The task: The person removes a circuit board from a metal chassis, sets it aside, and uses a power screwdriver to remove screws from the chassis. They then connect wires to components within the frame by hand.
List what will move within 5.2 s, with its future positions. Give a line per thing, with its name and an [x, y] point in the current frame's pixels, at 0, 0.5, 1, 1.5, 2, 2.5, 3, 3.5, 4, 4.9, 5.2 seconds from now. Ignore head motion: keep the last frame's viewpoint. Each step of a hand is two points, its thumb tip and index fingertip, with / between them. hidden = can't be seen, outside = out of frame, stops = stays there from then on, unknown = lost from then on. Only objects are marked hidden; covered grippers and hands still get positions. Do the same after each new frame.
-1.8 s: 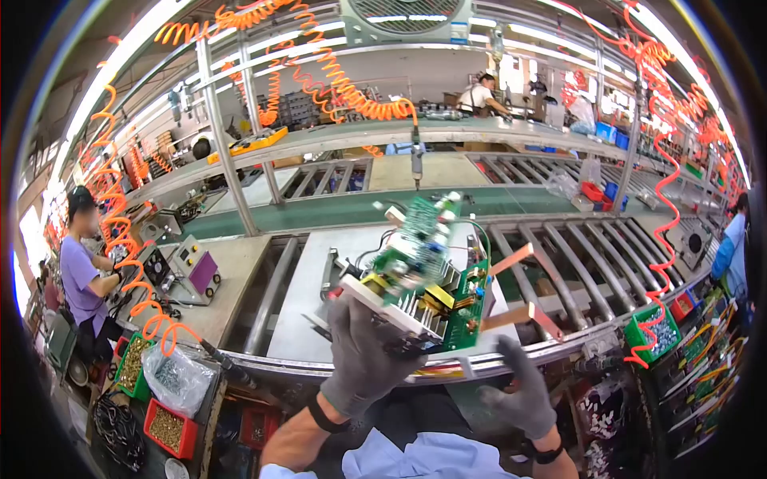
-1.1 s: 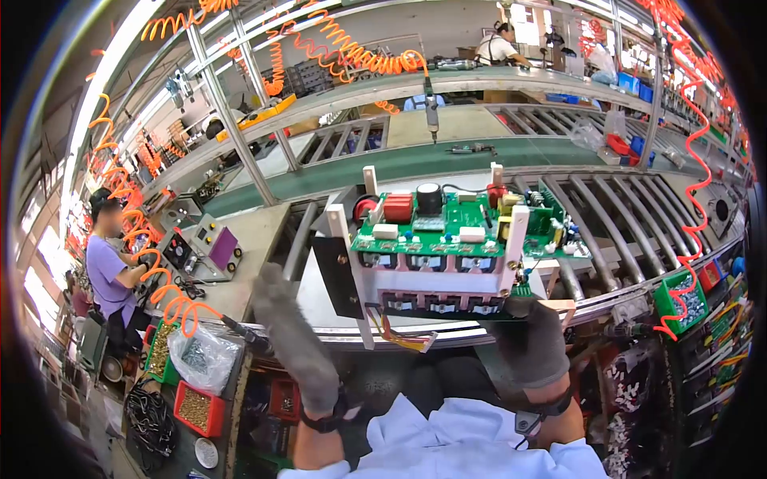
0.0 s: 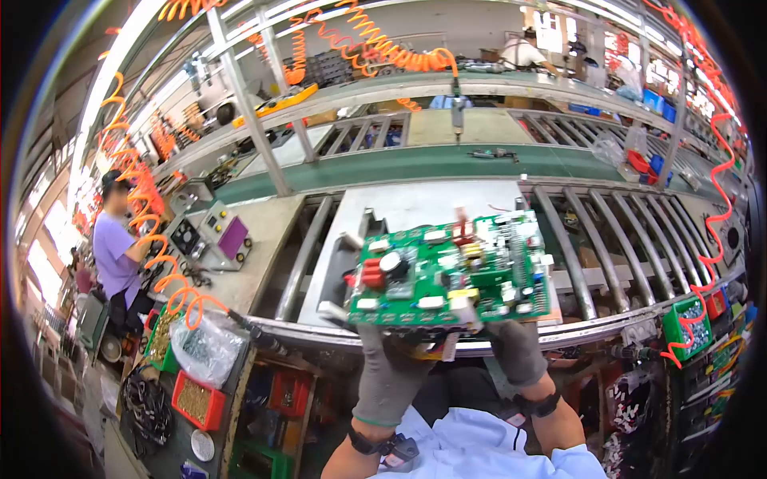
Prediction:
green circuit board assembly: [446, 278] [449, 246] [398, 206] [436, 176] [460, 188] [461, 193] [483, 212] [475, 224] [468, 233] [436, 235] [438, 235]
metal chassis with fan and purple panel: [354, 263] [354, 263] [354, 263] [354, 263] [354, 263] [354, 263] [354, 263] [354, 263] [354, 263] [354, 263] [417, 252]
left hand: [378, 344]/[401, 312] [417, 326]/[374, 281] [328, 274]/[327, 257] [356, 248]/[372, 232] [375, 244]/[406, 234] [380, 235]/[405, 232] [439, 244]/[437, 244] [432, 249]/[435, 252] [439, 257]/[437, 262] [427, 296]/[414, 291] [411, 299]/[407, 312]
right hand: [490, 325]/[482, 312] [475, 297]/[470, 276] [553, 258]/[555, 206] [501, 223]/[501, 213] [542, 209]/[545, 201] [545, 213]/[548, 204] [548, 211]/[552, 204] [548, 208]/[553, 204] [547, 210]/[549, 202] [416, 251]/[420, 208] [420, 253]/[422, 210]

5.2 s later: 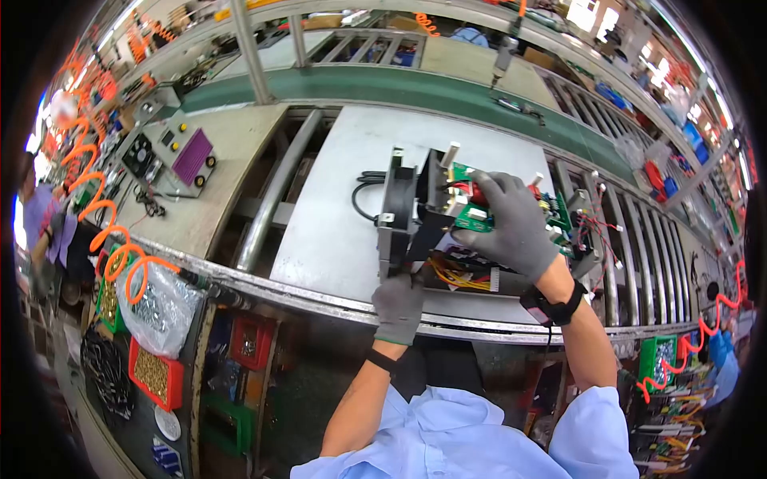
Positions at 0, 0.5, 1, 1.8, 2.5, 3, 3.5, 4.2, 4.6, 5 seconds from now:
green circuit board assembly: [494, 218] [501, 230] [503, 232] [456, 222] stops
metal chassis with fan and purple panel: [473, 245] [474, 244] [480, 244] [427, 235] stops
pneumatic screwdriver with orange hose: [216, 291] [216, 291] [216, 291] [216, 291] [216, 291] [216, 291] [216, 291] [214, 294] [219, 297] [242, 337]
left hand: [418, 273]/[411, 287] [423, 278]/[412, 279] [437, 285]/[413, 243] [412, 304]/[403, 291] [416, 298]/[389, 291] [432, 300]/[412, 281] [392, 297]/[382, 293] [233, 293]/[230, 287] [239, 292]/[232, 290] [225, 331]/[233, 326]
right hand: [462, 233]/[478, 176] [462, 259]/[480, 198] [462, 256]/[484, 197] [448, 366]/[455, 341] [591, 408]/[590, 409] [660, 364]/[667, 360] [660, 353]/[669, 346] [637, 338]/[646, 323] [543, 317]/[539, 305] [530, 311]/[526, 301]

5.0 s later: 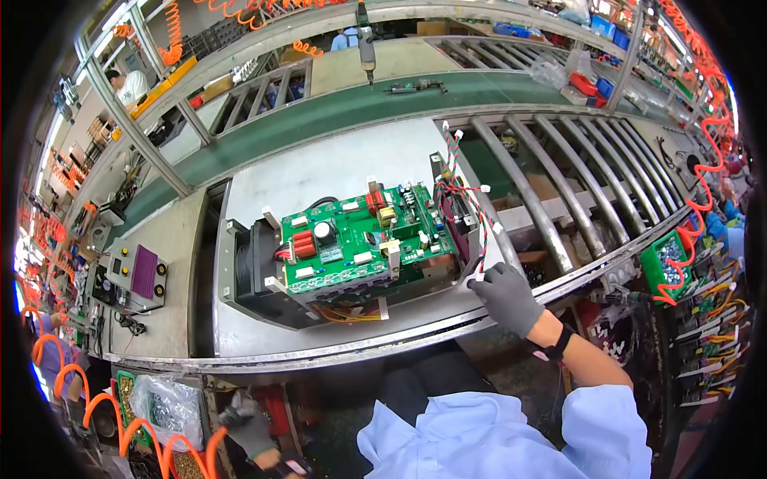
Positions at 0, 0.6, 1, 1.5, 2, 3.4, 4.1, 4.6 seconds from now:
pneumatic screwdriver with orange hose: [237, 413] [396, 379] [414, 367] [412, 366] [397, 360] [392, 349] [420, 359] [409, 376]
small metal socket tool: hidden [416, 316] [435, 314] [432, 308] hidden hidden [486, 295] [440, 298]
left hand: [223, 413]/[228, 407] [388, 391]/[404, 380] [414, 380]/[413, 364] [426, 384]/[422, 363] [426, 363]/[421, 348] [442, 337]/[434, 325] [430, 355]/[425, 346] [422, 375]/[423, 362]
right hand: [484, 292]/[474, 285] [463, 320]/[452, 311] [454, 314]/[449, 305] [454, 304]/[451, 304] [449, 268]/[482, 230] [454, 255]/[464, 242] [482, 294]/[478, 283] [459, 291]/[454, 292]

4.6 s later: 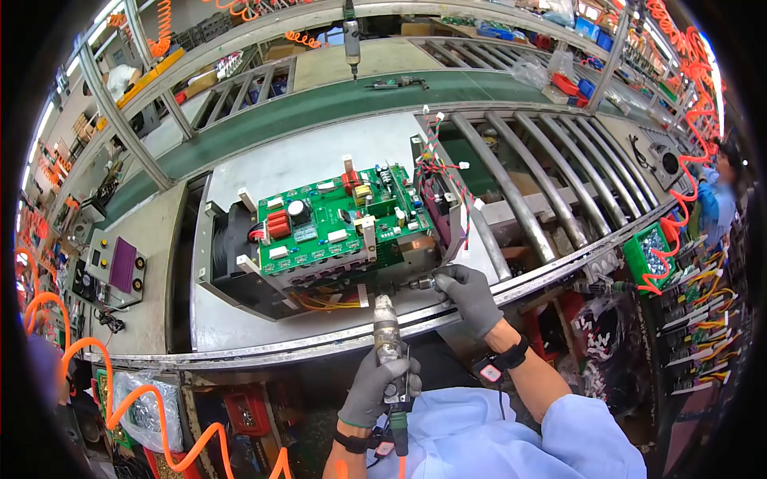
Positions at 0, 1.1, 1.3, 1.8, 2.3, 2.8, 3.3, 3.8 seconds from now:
pneumatic screwdriver with orange hose: [389, 357] [438, 312] [437, 309] [407, 321] [410, 322] [414, 323] [426, 320] [426, 320]
left hand: [403, 363]/[404, 350] [432, 281]/[433, 281] [430, 276]/[435, 280] [408, 282]/[413, 288] [411, 280]/[416, 289] [411, 276]/[419, 285] [423, 278]/[428, 280] [418, 280]/[424, 284]
right hand: [439, 277]/[434, 279] [432, 270]/[436, 246] [431, 273]/[434, 257] [429, 265]/[437, 254] [431, 270]/[441, 260] [431, 268]/[441, 258] [434, 271]/[436, 250] [433, 271]/[435, 246]

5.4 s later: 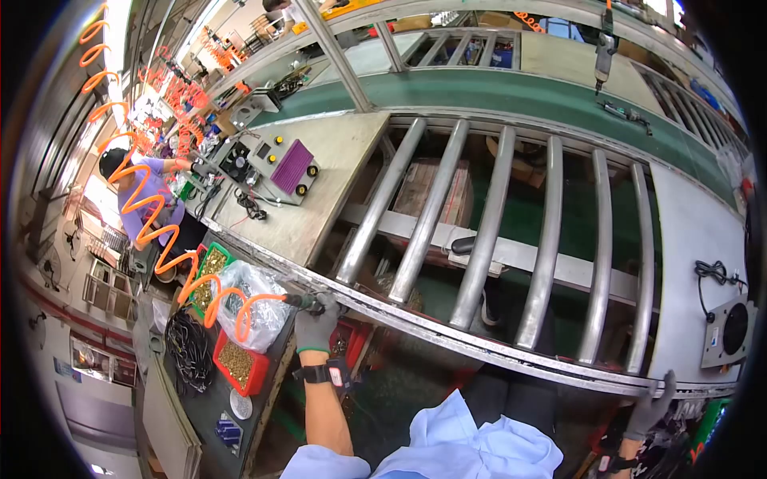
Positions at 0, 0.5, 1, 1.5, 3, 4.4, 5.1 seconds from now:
metal chassis with fan and purple panel: [266, 165] [266, 165] [266, 165] [266, 165] [292, 160] [549, 217] [582, 227]
beige pallet board: [294, 186] [294, 186] [294, 186] [315, 176] [319, 179] [511, 237] [535, 233]
black power cord: [251, 206] [251, 206] [251, 206] [251, 206] [251, 206] [251, 206] [422, 164]
left hand: [322, 297]/[327, 297] [310, 276]/[325, 267] [345, 230]/[340, 224] [374, 234]/[341, 242] [346, 236]/[338, 220] [443, 278]/[457, 253] [462, 176]/[456, 165]
right hand: [658, 386]/[670, 374] [622, 363]/[635, 348] [631, 364]/[642, 351] [627, 363]/[635, 348] [627, 362]/[636, 350] [597, 348]/[610, 323] [642, 278]/[654, 264]

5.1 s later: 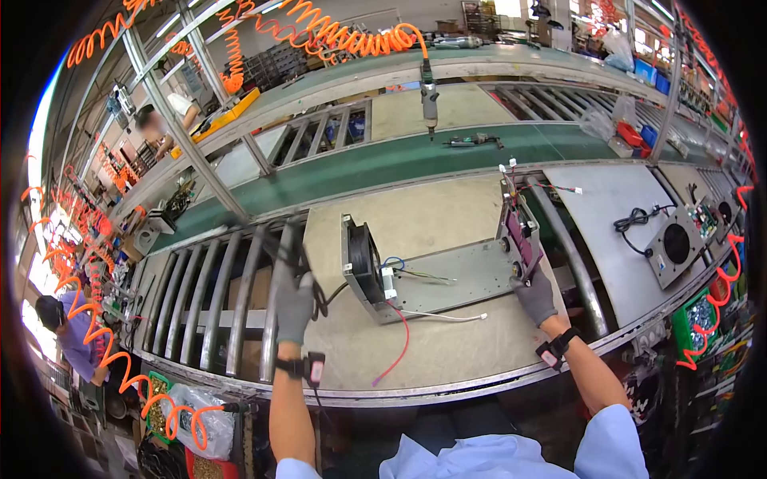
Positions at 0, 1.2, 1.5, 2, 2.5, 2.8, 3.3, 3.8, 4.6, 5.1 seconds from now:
metal chassis with fan and purple panel: [441, 266] [446, 322] [445, 324] [426, 321] [409, 329] [420, 324] [412, 328] [421, 324] stops
black power cord: [294, 263] [338, 279] stops
left hand: [310, 273]/[305, 264] [351, 327]/[347, 321] [349, 347]/[344, 335] [328, 355]/[304, 341] outside outside [203, 474]/[198, 470] [201, 473]/[201, 473] [310, 457]/[306, 447] [459, 365]/[461, 359]
right hand: [515, 279]/[524, 262] [530, 298]/[537, 286] [528, 288]/[538, 261] [363, 361]/[340, 323] [367, 351]/[333, 325] [399, 343]/[387, 324] [421, 345]/[415, 322] [418, 344]/[432, 329] [461, 338]/[472, 314] [586, 331]/[596, 310]

